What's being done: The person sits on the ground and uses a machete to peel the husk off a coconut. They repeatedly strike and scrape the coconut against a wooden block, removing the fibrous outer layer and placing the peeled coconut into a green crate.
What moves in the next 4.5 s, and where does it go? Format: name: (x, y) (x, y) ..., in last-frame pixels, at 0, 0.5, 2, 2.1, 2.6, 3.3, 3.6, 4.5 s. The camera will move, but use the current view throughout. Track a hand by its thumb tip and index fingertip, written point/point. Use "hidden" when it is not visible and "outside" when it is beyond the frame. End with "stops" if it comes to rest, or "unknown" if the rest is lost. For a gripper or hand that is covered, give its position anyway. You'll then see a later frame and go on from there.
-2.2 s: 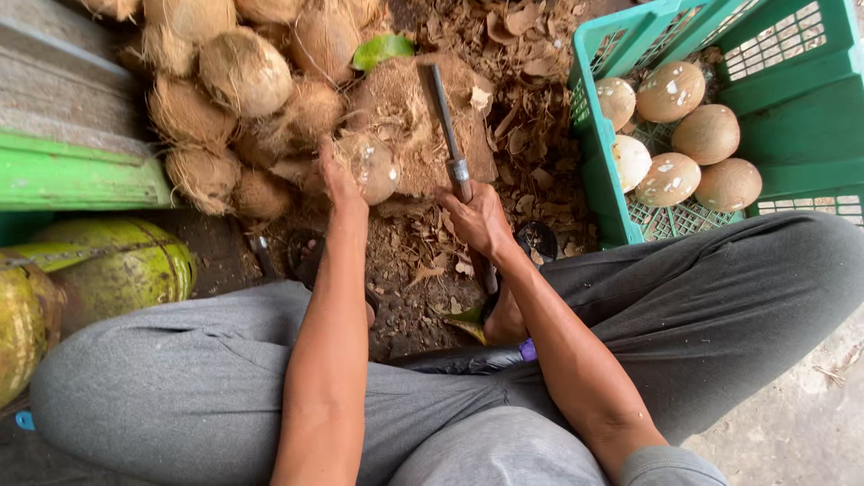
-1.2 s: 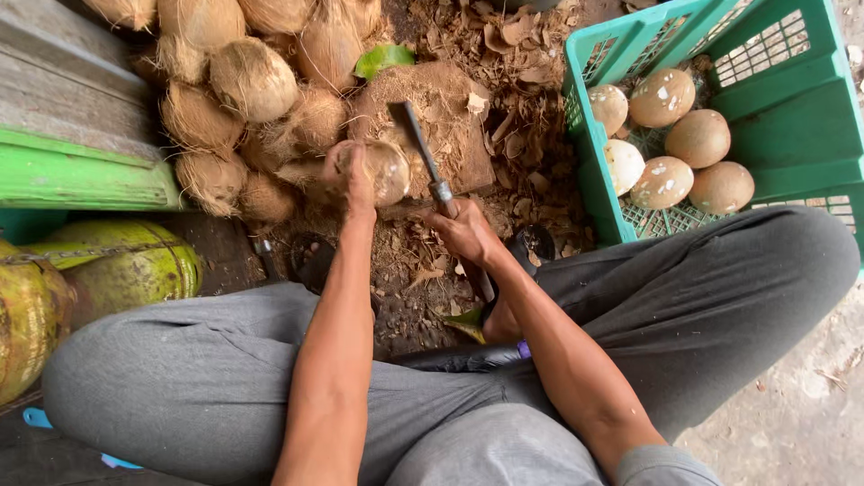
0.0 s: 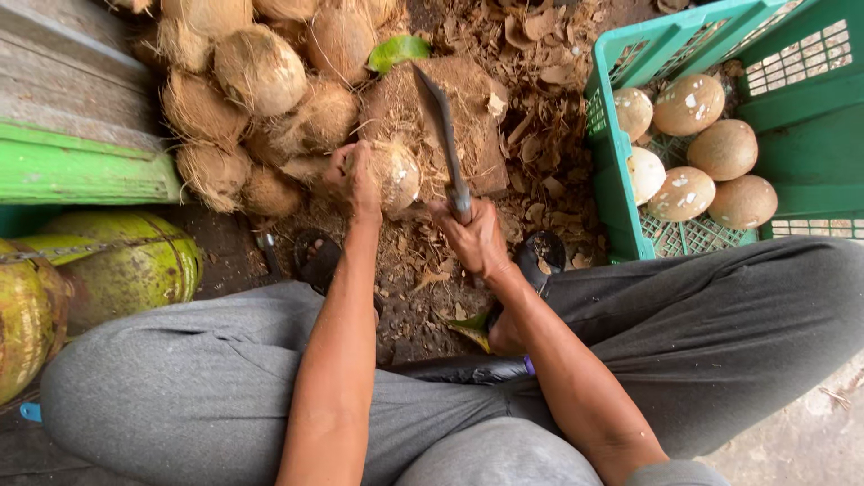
partly shelled coconut: (387, 177) (388, 170) (381, 179) (382, 187) (389, 171) (388, 185) (390, 181) (351, 184)
machete: (455, 173) (454, 169) (432, 193) (432, 195) (436, 185) (436, 192) (463, 172) (424, 191)
left hand: (359, 140)/(362, 148) (356, 142)/(359, 147) (354, 148)/(357, 155) (358, 144)/(359, 149) (360, 144)/(365, 150) (359, 145)/(360, 154) (360, 147)/(365, 155) (317, 162)/(312, 175)
right hand: (437, 210)/(454, 230) (441, 206)/(454, 224) (431, 224)/(440, 238) (431, 227)/(442, 239) (437, 223)/(438, 229) (432, 235)/(453, 246) (435, 218)/(449, 233) (439, 228)/(444, 232)

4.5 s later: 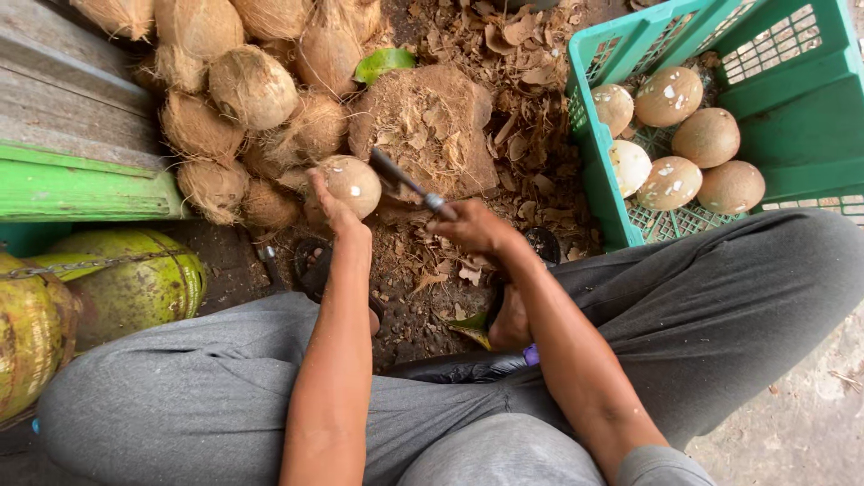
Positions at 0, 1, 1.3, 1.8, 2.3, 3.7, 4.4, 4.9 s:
partly shelled coconut: (348, 188) (393, 173) (402, 181) (398, 167) (400, 164) (400, 177) (399, 174) (393, 180)
machete: (419, 190) (468, 146) (450, 178) (464, 154) (473, 153) (439, 176) (463, 162) (447, 175)
left hand: (315, 166)/(311, 180) (373, 136)/(364, 141) (381, 125)/(386, 143) (367, 133)/(373, 145) (373, 137)/(375, 157) (368, 140)/(375, 154) (370, 138)/(376, 153) (371, 138)/(389, 149)
right hand: (434, 226)/(441, 229) (460, 197)/(467, 202) (446, 211)/(458, 226) (453, 204)/(460, 218) (449, 202)/(457, 221) (436, 212)/(444, 225) (446, 206)/(457, 221) (444, 212)/(450, 222)

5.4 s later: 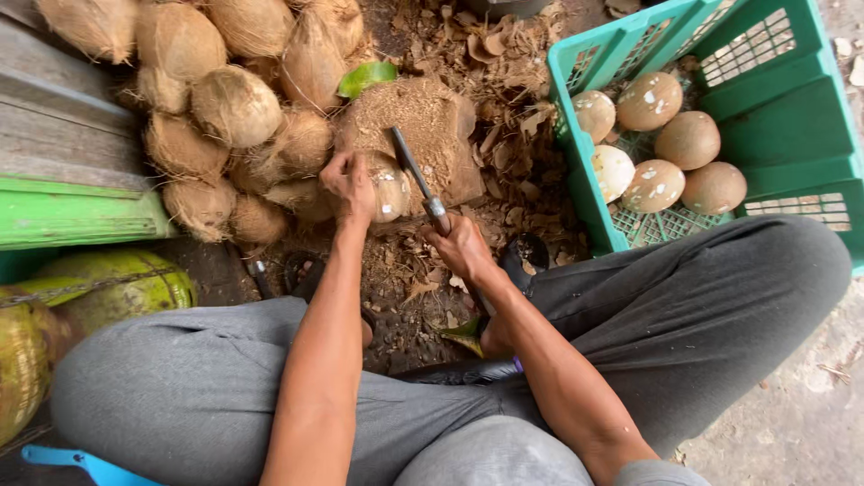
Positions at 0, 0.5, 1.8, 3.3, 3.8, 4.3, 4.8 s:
partly shelled coconut: (383, 188) (378, 198) (365, 216) (386, 194) (386, 200) (387, 201) (383, 193)
machete: (425, 190) (422, 201) (458, 166) (442, 173) (423, 203) (419, 201) (418, 190)
left hand: (356, 157)/(360, 165) (352, 156)/(362, 170) (380, 196)/(341, 183) (354, 170)/(366, 180) (354, 167)/(363, 175) (361, 176)/(363, 169) (358, 173)/(363, 180)
right hand: (423, 232)/(428, 241) (422, 230)/(432, 241) (453, 215)/(456, 223) (430, 224)/(431, 231) (424, 223)/(431, 239) (420, 230)/(436, 247) (419, 232)/(429, 246)

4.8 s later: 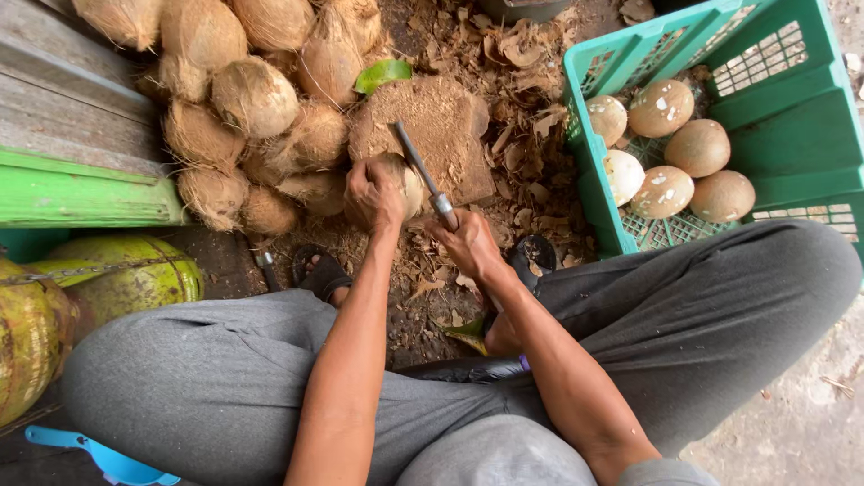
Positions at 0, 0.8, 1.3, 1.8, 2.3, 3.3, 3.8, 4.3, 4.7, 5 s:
machete: (433, 188) (449, 182) (464, 177) (449, 188) (432, 204) (447, 196) (478, 171) (449, 191) (471, 166) (437, 198)
left hand: (374, 167)/(379, 175) (372, 152)/(374, 174) (377, 149)/(371, 164) (373, 150)/(372, 169) (370, 158)/(367, 170) (390, 155)/(366, 165) (388, 149)/(370, 157) (397, 148)/(367, 153) (365, 143)/(371, 162) (358, 149)/(366, 162)
right hand: (432, 229)/(442, 243) (437, 223)/(450, 239) (446, 215)/(456, 233) (444, 227)/(450, 239) (433, 238)/(446, 250) (443, 222)/(448, 232) (449, 215)/(456, 230) (450, 227)/(458, 237) (462, 207)/(471, 224) (448, 227)/(453, 238)

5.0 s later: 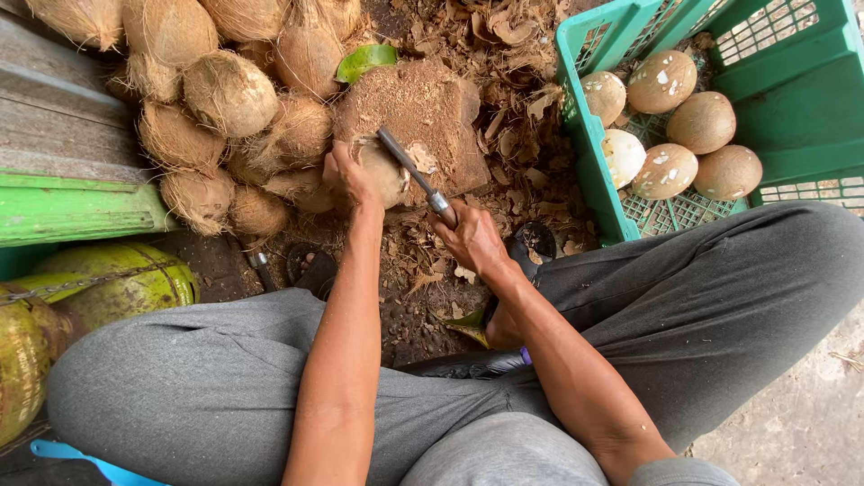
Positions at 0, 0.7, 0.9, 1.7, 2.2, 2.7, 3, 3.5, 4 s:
machete: (425, 186) (426, 181) (430, 188) (430, 171) (443, 159) (445, 170) (414, 190) (428, 180) (436, 163)
left hand: (341, 138)/(351, 151) (346, 131)/(353, 151) (349, 129)/(349, 147) (355, 137)/(365, 159) (355, 144)/(365, 161) (353, 153)/(367, 166) (357, 151)/(363, 158) (354, 139)/(362, 144) (360, 145)/(353, 155)
right hand: (438, 216)/(443, 226) (430, 211)/(442, 223) (427, 220)/(439, 232) (423, 210)/(435, 226) (424, 199)/(440, 222) (423, 205)/(443, 226) (417, 221)/(430, 237) (432, 217)/(437, 224) (430, 210)/(445, 225)

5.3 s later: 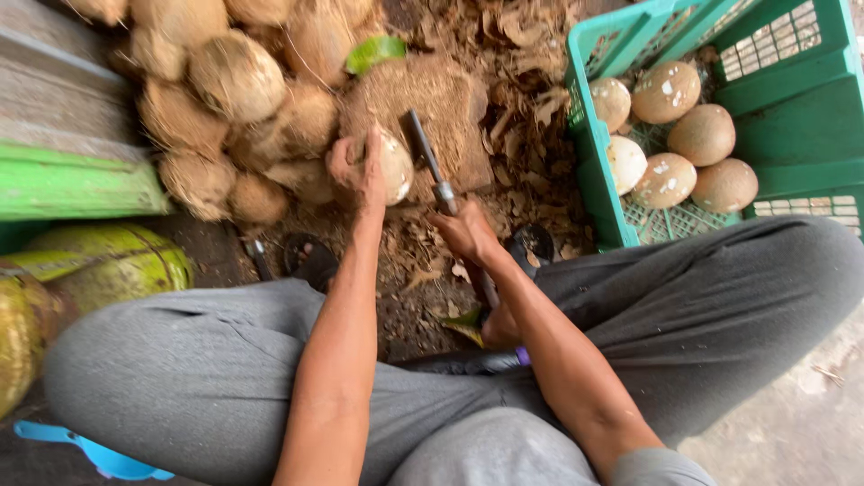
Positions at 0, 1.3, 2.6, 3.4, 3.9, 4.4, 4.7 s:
machete: (437, 177) (457, 150) (421, 169) (432, 174) (427, 175) (429, 170) (451, 149)
left hand: (374, 130)/(363, 141) (358, 125)/(356, 132) (361, 118)/(366, 136) (370, 130)/(363, 140) (371, 130)/(363, 142) (370, 124)/(366, 134) (366, 125)/(365, 139)
right hand: (433, 216)/(443, 226) (431, 185)/(445, 210) (422, 198)/(433, 213) (432, 210)/(449, 224) (419, 214)/(437, 231) (425, 203)/(435, 218) (439, 198)/(448, 215)

